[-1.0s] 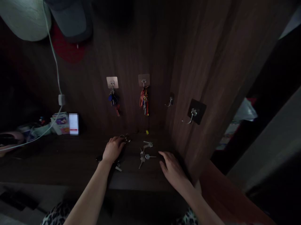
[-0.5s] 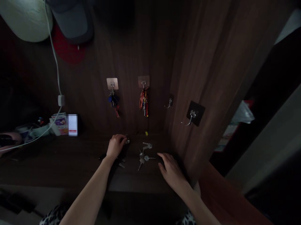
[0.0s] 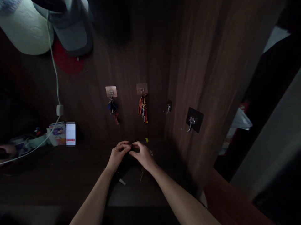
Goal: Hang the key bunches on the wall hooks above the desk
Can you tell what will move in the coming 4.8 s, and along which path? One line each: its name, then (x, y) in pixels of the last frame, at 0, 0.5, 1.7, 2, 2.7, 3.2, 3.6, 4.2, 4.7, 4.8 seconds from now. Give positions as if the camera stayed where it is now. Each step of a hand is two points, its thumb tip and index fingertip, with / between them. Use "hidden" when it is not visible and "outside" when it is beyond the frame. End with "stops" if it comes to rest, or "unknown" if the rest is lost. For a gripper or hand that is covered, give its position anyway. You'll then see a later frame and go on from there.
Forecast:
small dark key bunch: (131, 148) (137, 144) (162, 118) (163, 119) (165, 117) stops
key with yellow tag: (147, 139) (147, 139) (147, 139) (147, 139) (147, 139) hidden hidden hidden (135, 143) (135, 143)
left hand: (130, 147)/(130, 148) (124, 145)/(125, 145) (117, 148)/(119, 149) (117, 148)/(119, 149) (117, 148)/(118, 149) (117, 148)/(118, 149) (117, 148)/(118, 150) (132, 141)/(134, 139) (132, 144)/(133, 144) (132, 145)/(134, 144)
right hand: (130, 151)/(130, 146) (136, 145)/(136, 145) (162, 117)/(163, 118) (162, 121)/(162, 121) (149, 137)/(148, 136) (150, 142)/(150, 144) (147, 142)/(148, 142) (140, 140)/(138, 140) (135, 145)/(135, 143) (135, 145)/(135, 143)

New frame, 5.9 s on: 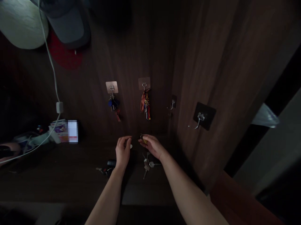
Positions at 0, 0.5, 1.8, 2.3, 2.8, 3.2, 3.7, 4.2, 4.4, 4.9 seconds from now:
key with yellow tag: (144, 140) (156, 131) (168, 115) stops
left hand: (129, 139)/(131, 138) (130, 148)/(132, 148) (130, 148)/(131, 148) (124, 148)/(128, 145) (135, 138)/(136, 134) (140, 136)/(141, 137) (139, 139)/(141, 140) (135, 137)/(137, 137) stops
right hand: (143, 137)/(142, 137) (156, 128)/(156, 128) (168, 120)/(167, 121) (155, 134)/(155, 132) (153, 137)/(153, 136) (153, 136)/(152, 135) (147, 135)/(145, 136) (141, 138)/(138, 138) stops

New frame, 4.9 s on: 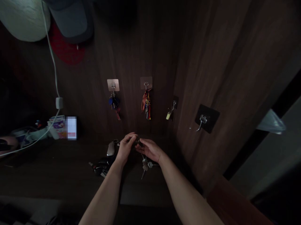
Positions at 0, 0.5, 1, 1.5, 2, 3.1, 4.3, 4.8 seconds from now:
brass key bunch: (138, 142) (142, 138) (155, 127) (166, 115) (169, 117) (168, 115) stops
left hand: (135, 137)/(137, 136) (131, 137)/(132, 134) (140, 149)/(142, 145) (140, 150)/(142, 148) (140, 150)/(142, 148) (134, 145)/(138, 143) (125, 145)/(128, 142) (136, 142)/(138, 137)
right hand: (140, 139)/(138, 140) (143, 136)/(141, 138) (157, 126)/(156, 127) (168, 112)/(167, 113) (170, 116)/(168, 118) (161, 135)/(163, 135) (160, 135)/(161, 135) (151, 134)/(151, 134)

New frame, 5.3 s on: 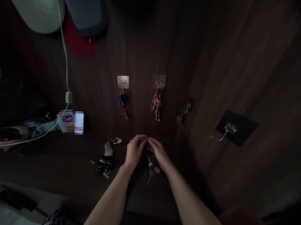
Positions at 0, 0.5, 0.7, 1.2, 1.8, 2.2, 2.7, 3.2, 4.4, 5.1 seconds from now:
dark metal key bunch: (147, 142) (145, 143) (146, 142) (171, 122) (180, 116) stops
small silver key bunch: (154, 154) (154, 154) (154, 154) (154, 154) (154, 154) (154, 154) (154, 154) (154, 154) (150, 152) (149, 147)
left hand: (145, 142)/(147, 138) (142, 138)/(144, 137) (142, 137)/(143, 132) (145, 142)/(147, 141) (147, 145)/(151, 145) (147, 146)/(151, 146) (145, 146)/(149, 145) (144, 146)/(147, 145) (148, 151)/(154, 149) (142, 147)/(143, 146)
right hand: (148, 139)/(145, 139) (148, 139)/(145, 142) (149, 138)/(146, 139) (171, 119)/(170, 119) (182, 112)/(180, 112) (181, 117)/(179, 118) (174, 128)/(174, 128) (167, 134)/(167, 134) (171, 137)/(171, 136) (168, 136)/(168, 135)

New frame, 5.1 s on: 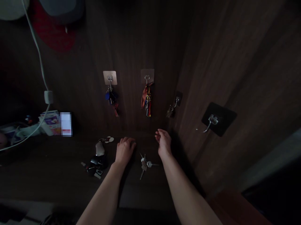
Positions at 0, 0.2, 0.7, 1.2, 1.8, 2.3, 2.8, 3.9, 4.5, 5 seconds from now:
small silver key bunch: (141, 144) (140, 142) (139, 138) (137, 139) (165, 118) (169, 110) stops
bunch of long silver keys: (145, 164) (145, 164) (145, 164) (145, 164) (145, 164) (145, 164) (145, 164) (146, 158) (140, 148) (139, 141)
left hand: (134, 144)/(135, 142) (135, 144)/(135, 144) (137, 137)/(138, 138) (133, 135)/(134, 134) (131, 140)/(133, 139) (132, 141)/(134, 140) (131, 141)/(133, 140) (144, 160)/(148, 155) (138, 151)/(141, 147) (136, 139)/(138, 140)
right hand: (159, 131)/(159, 130) (155, 131)/(155, 131) (139, 135)/(137, 137) (138, 136)/(137, 137) (166, 114)/(164, 114) (171, 108)/(171, 108) (169, 125)/(170, 125) (162, 134)/(163, 135) (156, 134)/(158, 134) (146, 134)/(146, 133)

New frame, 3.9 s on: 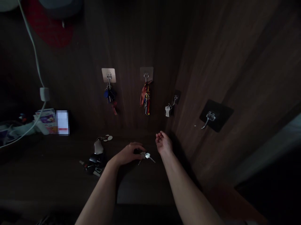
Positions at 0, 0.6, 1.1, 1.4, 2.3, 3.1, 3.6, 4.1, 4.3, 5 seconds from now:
bunch of long silver keys: (145, 156) (139, 146) (138, 139) (135, 141) (145, 133) (162, 108) (163, 112) stops
left hand: (144, 158)/(147, 152) (137, 148)/(140, 144) (135, 137)/(137, 138) (132, 133)/(133, 134) (131, 135)/(132, 135) (135, 144)/(137, 143) stops
right hand: (160, 132)/(162, 133) (155, 132)/(157, 132) (145, 132)/(145, 131) (137, 134)/(134, 135) (145, 128)/(145, 129) (164, 104)/(164, 104) (166, 108)/(165, 110) (155, 121)/(158, 121) (152, 127)/(156, 127) (148, 136)/(149, 135)

